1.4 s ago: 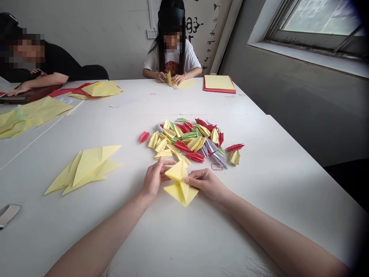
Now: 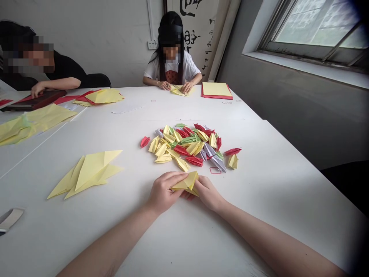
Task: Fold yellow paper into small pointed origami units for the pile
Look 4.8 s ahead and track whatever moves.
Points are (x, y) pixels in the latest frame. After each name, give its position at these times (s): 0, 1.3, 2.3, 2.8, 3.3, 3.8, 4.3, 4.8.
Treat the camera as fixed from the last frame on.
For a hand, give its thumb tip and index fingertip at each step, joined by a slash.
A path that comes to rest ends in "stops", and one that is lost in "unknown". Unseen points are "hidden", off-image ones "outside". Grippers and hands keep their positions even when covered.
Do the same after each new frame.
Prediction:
yellow origami paper: (187, 183) (180, 181) (180, 183) (177, 177) (188, 189) (176, 177) (178, 182) (181, 183)
left hand: (181, 184)/(189, 174) (178, 176)/(178, 174) (183, 181)/(179, 180) (175, 175)/(174, 179) (175, 187)/(190, 180) (179, 175)/(177, 173) (181, 180)/(179, 174) (181, 178)/(175, 185)
right hand: (185, 177)/(183, 190) (190, 171)/(183, 177) (187, 175)/(184, 181) (189, 172)/(186, 179) (185, 185)/(188, 191) (187, 175)/(183, 178) (185, 179)/(183, 182) (181, 184)/(179, 185)

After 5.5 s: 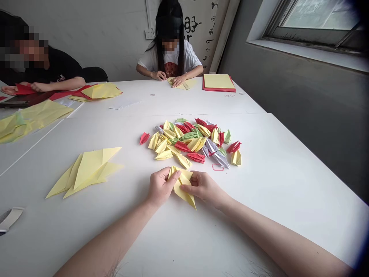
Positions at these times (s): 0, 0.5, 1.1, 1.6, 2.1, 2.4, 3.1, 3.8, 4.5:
left hand: (179, 173)/(168, 183) (183, 177)/(182, 181) (179, 176)/(175, 187) (182, 176)/(178, 171) (181, 175)/(178, 178) (179, 170)/(176, 176) (178, 172)/(177, 178) (176, 171)/(181, 172) (173, 167)/(165, 181)
right hand: (180, 187)/(190, 186) (182, 176)/(184, 178) (182, 179)/(182, 184) (189, 171)/(180, 182) (183, 182)/(185, 189) (181, 183)/(185, 191) (180, 186)/(186, 192) (180, 186)/(190, 190) (180, 184)/(186, 191)

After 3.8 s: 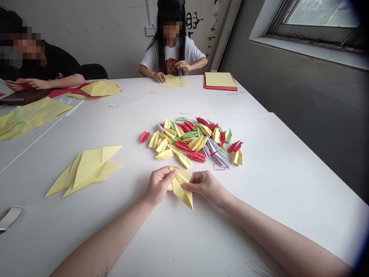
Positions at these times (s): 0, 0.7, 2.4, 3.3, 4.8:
left hand: (177, 170)/(182, 171) (174, 167)/(165, 180) (176, 168)/(175, 183) (176, 174)/(172, 160) unknown
right hand: (181, 185)/(191, 190) (181, 184)/(187, 190) (181, 184)/(188, 189) (188, 178)/(188, 168) (197, 180)/(188, 171)

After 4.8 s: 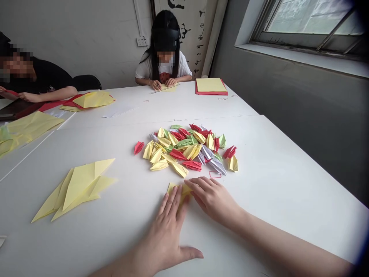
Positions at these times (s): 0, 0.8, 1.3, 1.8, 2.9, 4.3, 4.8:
yellow origami paper: (180, 192) (180, 193) (180, 191) (176, 191) (176, 191) (186, 192) (180, 200)
right hand: (193, 191)/(184, 182) (200, 198)/(190, 191) (201, 190)/(194, 188) (203, 191)/(195, 189) (205, 207)/(191, 185) (177, 239)/(174, 194) (191, 228)/(190, 187)

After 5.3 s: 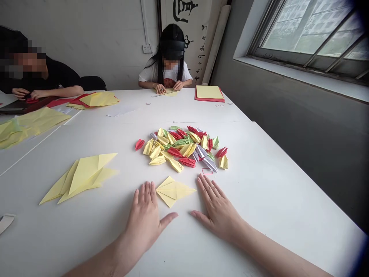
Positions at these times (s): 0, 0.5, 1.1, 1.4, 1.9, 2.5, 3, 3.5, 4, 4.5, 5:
left hand: (175, 212)/(153, 184) (177, 194)/(179, 190) (167, 178)/(172, 185) (168, 181)/(170, 168) (172, 186)/(177, 180) (176, 194)/(178, 183) (179, 202)/(177, 189) (179, 199)/(178, 187) (180, 198)/(178, 187) (180, 199)/(179, 184) (179, 204)/(180, 185)
right hand: (193, 212)/(197, 178) (195, 208)/(195, 180) (179, 188)/(171, 179) (177, 181)/(172, 186) (183, 190)/(172, 183) (177, 194)/(171, 188) (175, 190)/(172, 187) (174, 186)/(172, 188) (174, 185)/(173, 189) (175, 184)/(173, 186) (176, 182)/(176, 184)

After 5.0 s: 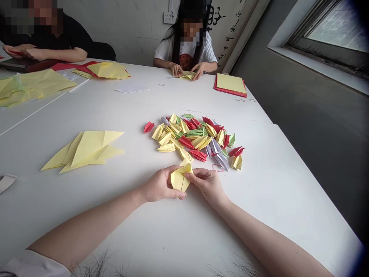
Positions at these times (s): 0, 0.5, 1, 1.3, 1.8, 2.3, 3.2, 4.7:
left hand: (187, 197)/(189, 177) (184, 200)/(188, 166) (176, 163)/(179, 158) (177, 162)/(181, 164) (176, 162)/(179, 167) (185, 172)/(183, 174) (179, 160)/(178, 169) (179, 164)/(172, 175)
right hand: (186, 174)/(184, 174) (187, 172)/(185, 173) (183, 174)/(181, 178) (180, 176)/(180, 180) (179, 181)/(182, 183) (182, 179)/(186, 183) (180, 181)/(185, 186) (181, 183)/(182, 189)

